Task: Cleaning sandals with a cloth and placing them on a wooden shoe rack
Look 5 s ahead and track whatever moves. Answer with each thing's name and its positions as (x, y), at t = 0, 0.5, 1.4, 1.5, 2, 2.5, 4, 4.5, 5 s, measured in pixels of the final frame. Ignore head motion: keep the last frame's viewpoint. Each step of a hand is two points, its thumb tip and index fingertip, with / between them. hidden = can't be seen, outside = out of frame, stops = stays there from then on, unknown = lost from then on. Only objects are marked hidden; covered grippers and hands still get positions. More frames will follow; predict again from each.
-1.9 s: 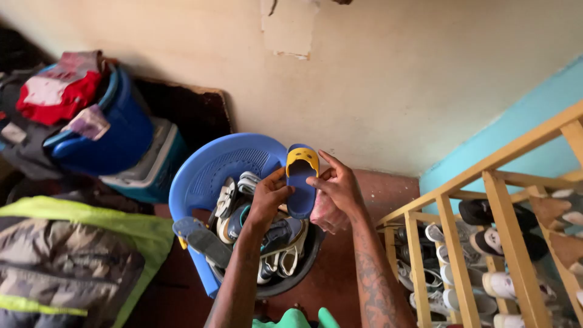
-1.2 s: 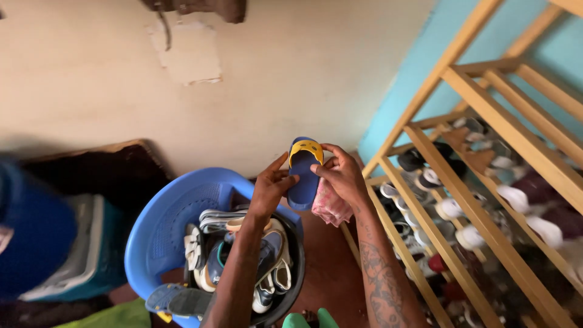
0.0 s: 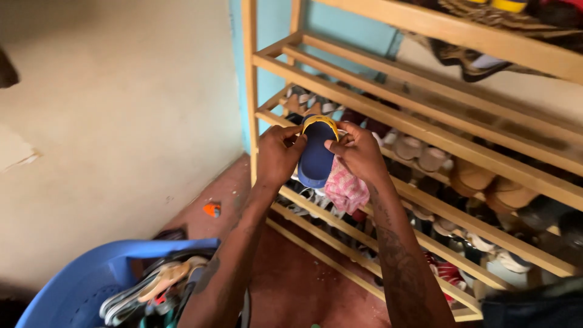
blue sandal with yellow strap: (317, 152) (381, 128) (502, 85) (519, 84) outside outside outside outside outside
pink zigzag cloth: (346, 186) (411, 167) (534, 138) (554, 135) outside outside outside outside outside
left hand: (303, 137)/(301, 126) (371, 110)/(375, 103) (507, 47)/(507, 47) (519, 51)/(535, 57) outside outside outside outside outside
right hand: (324, 145)/(328, 126) (388, 112)/(392, 104) (539, 65)/(528, 66) (559, 64)/(541, 64) outside outside outside outside outside

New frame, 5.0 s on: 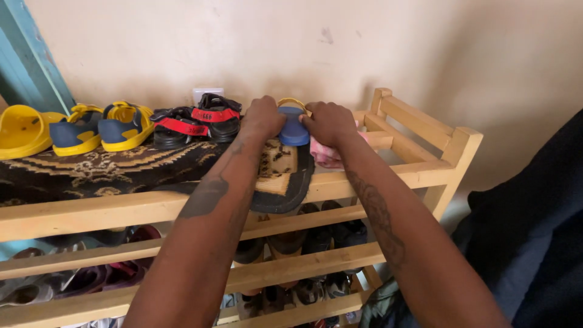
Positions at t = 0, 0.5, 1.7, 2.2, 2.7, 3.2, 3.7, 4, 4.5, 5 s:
pink zigzag cloth: (326, 152) (325, 148) (324, 149) (326, 143) (317, 138) (245, 150) (94, 209) outside outside hidden
left hand: (278, 113)/(272, 111) (280, 114)/(269, 112) (281, 113)/(265, 111) (277, 111)/(261, 109) (268, 111)/(254, 103) (168, 109)/(174, 123) outside outside unknown
right hand: (301, 115)/(304, 110) (297, 113)/(303, 107) (299, 113)/(303, 108) (314, 95)/(318, 98) (300, 83)/(307, 94) (222, 83)/(231, 99) (20, 106)/(62, 147) outside unknown

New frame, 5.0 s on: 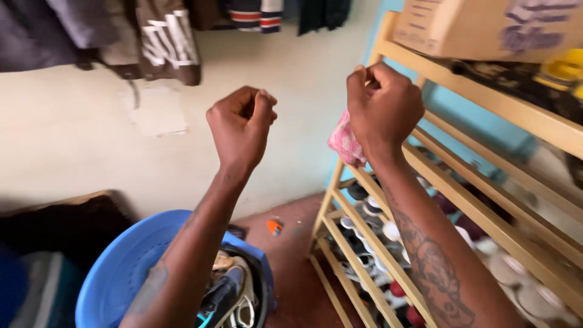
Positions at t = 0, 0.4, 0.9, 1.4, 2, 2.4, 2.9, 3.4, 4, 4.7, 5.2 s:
pink zigzag cloth: (347, 140) (319, 157) (287, 197) (250, 239) (216, 277) (197, 292) (186, 302) (189, 282) (179, 283) (161, 326) outside
left hand: (262, 95)/(276, 107) (212, 133)/(229, 137) (177, 213)/(191, 213) (136, 279)/(153, 273) outside/(92, 322) outside outside outside/(80, 324) outside/(107, 327) outside outside
right hand: (363, 70)/(364, 96) (325, 98)/(323, 106) (285, 168)/(287, 157) (253, 226)/(251, 214) (224, 260)/(218, 251) (205, 273)/(201, 264) (193, 281)/(190, 272) (196, 265)/(191, 258) (184, 268)/(180, 262) (158, 308)/(149, 308) (172, 312)/(166, 312)

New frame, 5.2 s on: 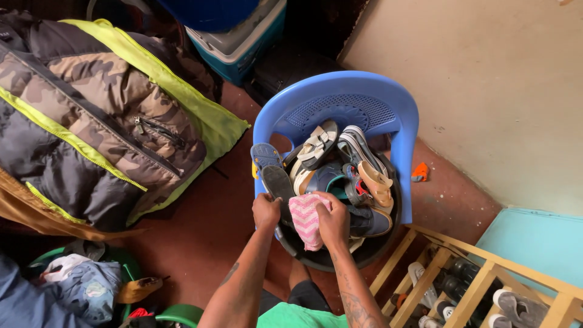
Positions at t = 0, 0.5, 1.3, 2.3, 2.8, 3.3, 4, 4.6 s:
pink zigzag cloth: (308, 219) (324, 208) (339, 204) (395, 274) (355, 275) (377, 248) (388, 260) (351, 272)
beige strapped sandal with black sole: (279, 190) (285, 199) (320, 194) (302, 255) (337, 277) (355, 262) (356, 280) (346, 246)
left hand: (280, 199)/(271, 198) (282, 202)/(278, 205) (306, 200)/(317, 188) (268, 239)/(306, 217) (333, 242)/(367, 260) (351, 226)/(375, 216) (363, 245)/(385, 256) (335, 229)/(361, 239)
right hand: (318, 203)/(313, 192) (337, 201)/(332, 187) (318, 208)/(327, 188) (437, 300)/(430, 267) (337, 285)/(348, 261) (364, 258)/(368, 245) (385, 264)/(378, 271) (344, 279)/(352, 279)

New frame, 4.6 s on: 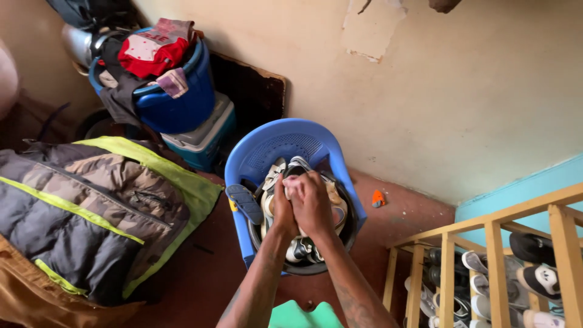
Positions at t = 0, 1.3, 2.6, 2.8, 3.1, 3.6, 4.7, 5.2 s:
pink zigzag cloth: (292, 184) (333, 214) (333, 202) (336, 201) (337, 202) (334, 200) (313, 199) (308, 200)
beige strapped sandal with black sole: (296, 193) (280, 192) (304, 193) (305, 192) (305, 192) (303, 192) (295, 185) (278, 184)
left hand: (282, 176)/(302, 183) (252, 171)/(284, 168) (307, 201)/(295, 195) (300, 198)/(298, 196) (299, 190)/(300, 194) (316, 206)/(308, 203) (300, 188)/(283, 177) (289, 187)/(256, 165)
right hand: (291, 191)/(294, 187) (329, 195)/(316, 194) (318, 197)/(326, 187) (325, 195)/(330, 186) (332, 193)/(333, 191) (328, 192)/(330, 187) (298, 210)/(303, 196) (298, 218)/(289, 197)

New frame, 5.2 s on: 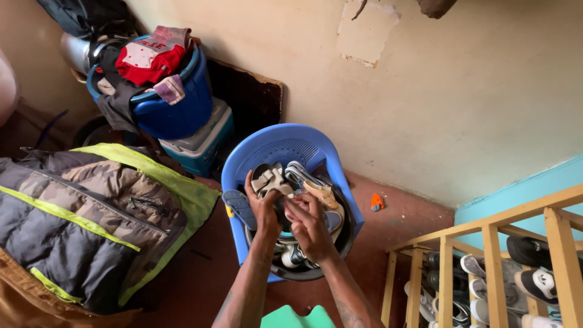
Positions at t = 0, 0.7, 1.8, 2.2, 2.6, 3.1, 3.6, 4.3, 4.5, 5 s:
pink zigzag cloth: (303, 206) (295, 208) (281, 229) (293, 225) (307, 221) (312, 204) (306, 184) (301, 210) (335, 192) (295, 170)
beige strapped sandal with black sole: (273, 190) (279, 185) (285, 188) (290, 187) (285, 187) (303, 187) (297, 179) (286, 188) (285, 191) hidden
left hand: (283, 193)/(251, 170) (282, 195)/(265, 160) (282, 198)/(274, 165) (291, 206)/(279, 161) (288, 199)/(272, 158) (301, 212)/(292, 157) (298, 174)/(299, 167) (269, 165)/(275, 169) (266, 164)/(280, 172) (303, 176)/(317, 180)
right hand: (293, 224)/(283, 202) (290, 240)/(278, 207) (284, 239)/(277, 217) (285, 232)/(290, 231) (300, 225)/(290, 216) (308, 213)/(309, 208) (282, 201)/(290, 178) (289, 212)/(294, 211) (329, 189)/(328, 188) (296, 182)/(298, 165)

